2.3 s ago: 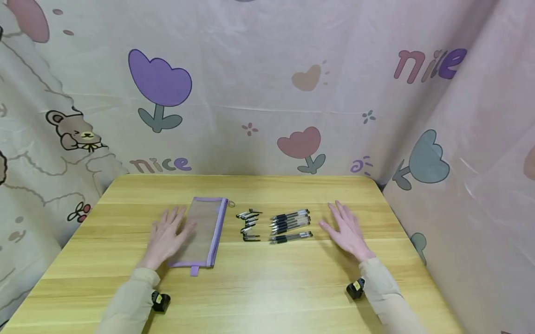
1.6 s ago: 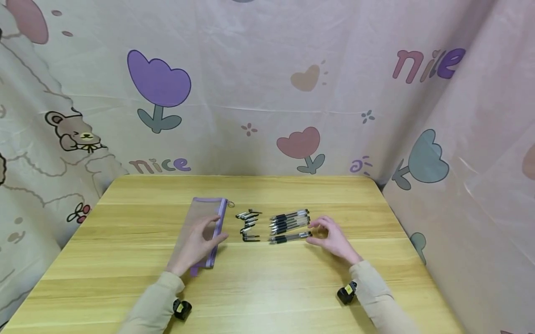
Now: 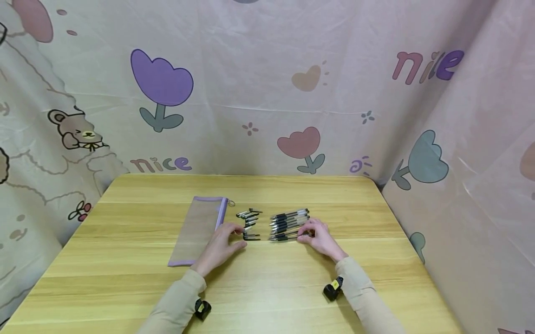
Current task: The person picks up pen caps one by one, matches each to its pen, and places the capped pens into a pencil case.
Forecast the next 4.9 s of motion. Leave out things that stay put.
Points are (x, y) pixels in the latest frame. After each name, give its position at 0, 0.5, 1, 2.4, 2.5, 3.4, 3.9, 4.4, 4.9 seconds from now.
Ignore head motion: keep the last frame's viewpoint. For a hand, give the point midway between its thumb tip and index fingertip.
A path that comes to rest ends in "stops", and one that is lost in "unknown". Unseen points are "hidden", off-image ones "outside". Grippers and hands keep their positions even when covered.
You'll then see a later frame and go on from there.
clear pen cap with black clip: (252, 239) (252, 240) (252, 240) (251, 242) (251, 241) (261, 238) stops
left hand: (240, 240) (241, 240) (244, 241) (242, 244) (243, 243) (252, 239) (254, 240) stops

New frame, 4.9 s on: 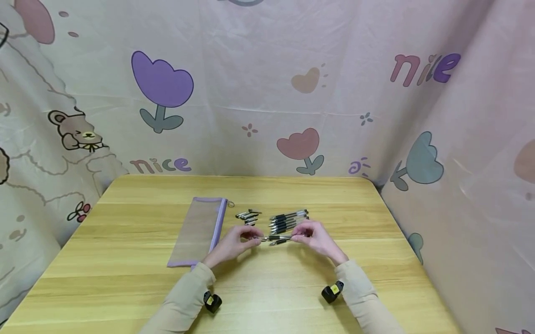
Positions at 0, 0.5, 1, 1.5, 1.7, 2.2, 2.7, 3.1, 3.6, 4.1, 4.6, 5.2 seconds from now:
clear pen with black grip: (283, 238) (281, 240) (278, 242) (277, 240) (277, 241) (276, 241) (279, 241) (275, 245) (276, 252) stops
clear pen cap with black clip: (264, 239) (263, 240) (261, 243) (259, 241) (259, 241) (259, 242) (260, 242) (257, 245) (257, 254) stops
left hand: (256, 242) (255, 245) (253, 247) (252, 245) (252, 245) (252, 246) (253, 245) (249, 250) (250, 258) stops
right hand: (286, 240) (286, 243) (282, 245) (281, 245) (281, 244) (280, 244) (283, 244) (288, 248) (290, 258) stops

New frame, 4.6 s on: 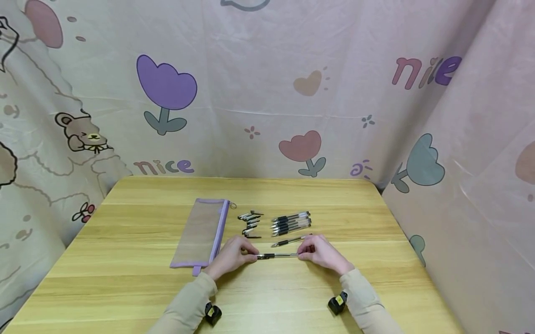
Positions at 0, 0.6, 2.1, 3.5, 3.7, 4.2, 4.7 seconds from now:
left hand: (252, 260) (252, 260) (247, 244) (246, 245) (245, 244) (243, 243) (241, 235)
right hand: (292, 260) (292, 260) (296, 241) (293, 243) (293, 242) (295, 241) (298, 236)

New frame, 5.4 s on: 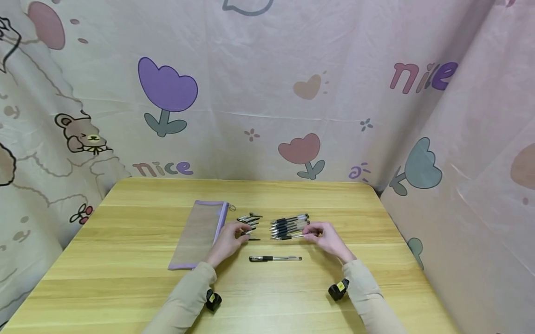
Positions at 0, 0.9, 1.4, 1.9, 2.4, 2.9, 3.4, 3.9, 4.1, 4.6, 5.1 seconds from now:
left hand: (244, 235) (245, 237) (244, 238) (244, 240) (244, 239) (243, 241) (248, 241) (251, 242) stops

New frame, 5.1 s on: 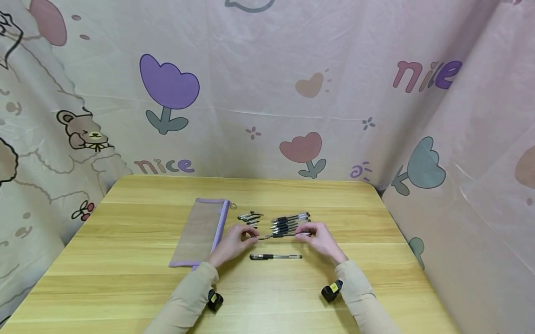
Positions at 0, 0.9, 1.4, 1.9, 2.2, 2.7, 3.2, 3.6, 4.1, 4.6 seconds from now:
clear pen with black grip: (287, 235) (282, 236) (280, 238) (278, 237) (277, 237) (277, 237) (278, 240) (278, 244) (278, 248) (278, 249)
clear pen cap with black clip: (262, 238) (264, 239) (262, 240) (260, 239) (260, 239) (260, 237) (259, 240) (259, 243) (258, 247) (259, 249)
left hand: (253, 241) (257, 242) (254, 244) (252, 243) (252, 242) (252, 241) (251, 242) (251, 246) (251, 249) (251, 251)
right hand: (291, 238) (287, 238) (284, 240) (282, 240) (282, 240) (282, 240) (287, 244) (288, 249) stops

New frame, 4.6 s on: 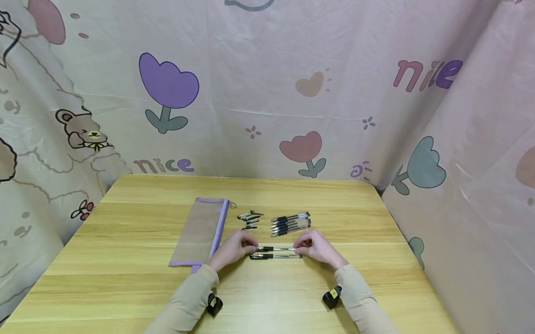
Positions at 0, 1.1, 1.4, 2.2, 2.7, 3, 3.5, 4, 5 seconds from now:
left hand: (251, 251) (246, 238) (246, 237) (246, 237) (246, 237) (245, 236) (242, 233) stops
right hand: (289, 253) (288, 234) (288, 233) (287, 234) (287, 235) (288, 235) stops

